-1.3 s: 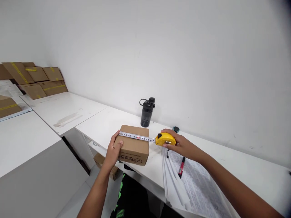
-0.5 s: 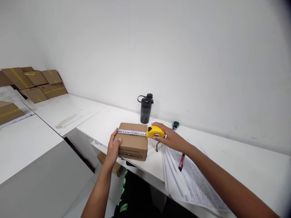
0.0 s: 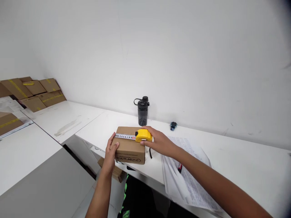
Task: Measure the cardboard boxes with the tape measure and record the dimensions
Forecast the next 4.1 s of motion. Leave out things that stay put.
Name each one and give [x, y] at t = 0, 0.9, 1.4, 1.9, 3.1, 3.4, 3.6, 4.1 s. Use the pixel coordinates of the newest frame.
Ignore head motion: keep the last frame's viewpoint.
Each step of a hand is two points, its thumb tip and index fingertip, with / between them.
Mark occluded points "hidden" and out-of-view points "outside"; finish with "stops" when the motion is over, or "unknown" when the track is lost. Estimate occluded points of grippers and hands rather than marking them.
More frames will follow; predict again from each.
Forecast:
yellow tape measure: [144, 136] [169, 132] [185, 173] [210, 153] [211, 174] stops
printed cardboard box with yellow tape: [130, 145] [131, 143] [124, 138] stops
red pen: [180, 167] [180, 167] [180, 167] hidden [223, 147] stops
left hand: [118, 141]/[114, 133] [119, 145]/[110, 137] [190, 175]/[191, 165] [211, 141]/[210, 147] [227, 174]/[218, 172] stops
right hand: [142, 142]/[140, 129] [166, 135]/[168, 126] [203, 168]/[183, 160] unknown

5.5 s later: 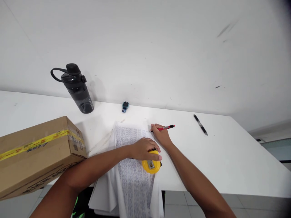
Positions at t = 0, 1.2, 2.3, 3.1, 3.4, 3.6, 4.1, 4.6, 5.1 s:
yellow tape measure: [151, 163] [152, 165] outside [72, 129] [65, 133] [65, 132] [58, 144] [30, 205] [26, 200]
red pen: [164, 128] [150, 123] hidden hidden hidden hidden hidden hidden hidden
left hand: [163, 160]/[158, 159] [163, 171]/[156, 157] unknown
right hand: [152, 124]/[152, 132] [156, 124]/[153, 119] outside [75, 134]/[72, 118] [69, 140]/[64, 124] [70, 139]/[66, 124] [62, 153]/[66, 134] outside outside/[3, 186]

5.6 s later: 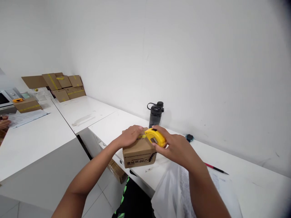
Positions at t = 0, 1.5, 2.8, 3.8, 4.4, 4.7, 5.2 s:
yellow tape measure: [156, 137] [165, 128] [158, 128] [159, 126] [214, 177] [206, 167] [211, 174]
printed cardboard box with yellow tape: [139, 151] [141, 136] stops
red pen: [214, 168] [214, 168] [214, 168] [214, 168] [214, 168] [214, 168] outside
left hand: [143, 128]/[145, 132] [124, 127]/[120, 133] [130, 131]/[126, 137] [124, 134]/[121, 141] [201, 162]/[219, 164] [216, 163]/[203, 165] [222, 188]/[211, 174]
right hand: [156, 143]/[152, 129] [173, 132]/[161, 126] [156, 126]/[158, 122] [152, 130]/[158, 118] [224, 204]/[223, 172] [225, 158]/[224, 154] [237, 168]/[232, 174]

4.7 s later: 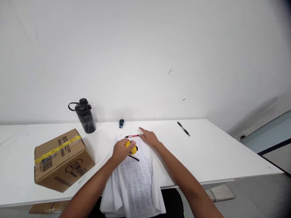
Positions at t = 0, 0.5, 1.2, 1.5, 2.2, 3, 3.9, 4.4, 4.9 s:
red pen: [134, 136] [155, 137] [150, 135] [149, 135] [151, 134] [150, 135] [135, 133] stops
left hand: [135, 141]/[131, 147] [142, 156]/[136, 150] [139, 149]/[140, 148] [139, 149]/[140, 148] [139, 148]/[139, 147] [139, 149]/[139, 147] [140, 151]/[138, 145] stops
right hand: [140, 132]/[140, 130] [146, 135]/[145, 140] [142, 137]/[145, 143] [143, 136]/[145, 142] [144, 137]/[147, 143] [145, 136]/[149, 143] [147, 139]/[147, 130] stops

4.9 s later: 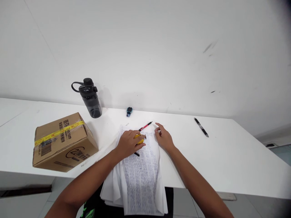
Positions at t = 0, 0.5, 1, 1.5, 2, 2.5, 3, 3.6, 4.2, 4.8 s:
right hand: [157, 132]/[155, 124] [155, 132]/[155, 125] [155, 132]/[154, 126] [155, 132]/[154, 125] [155, 132]/[154, 125] [155, 132]/[154, 126] [155, 132]/[154, 126] [155, 132]/[154, 126] [170, 121]/[165, 127] [177, 121]/[174, 129]

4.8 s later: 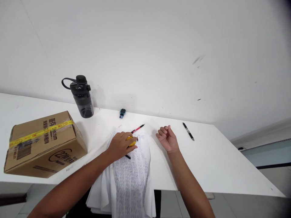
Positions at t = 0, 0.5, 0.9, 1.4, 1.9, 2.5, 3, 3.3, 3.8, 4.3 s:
yellow tape measure: [132, 141] [129, 140] [116, 156] outside outside outside outside outside outside [102, 215]
left hand: [136, 146]/[136, 140] [133, 143]/[133, 139] [126, 160]/[129, 151] [94, 210]/outside outside outside outside outside outside [111, 212]/outside
right hand: [168, 125]/[165, 132] [150, 129]/[149, 133] [128, 153]/[126, 150] outside/[135, 211] outside outside outside outside outside outside

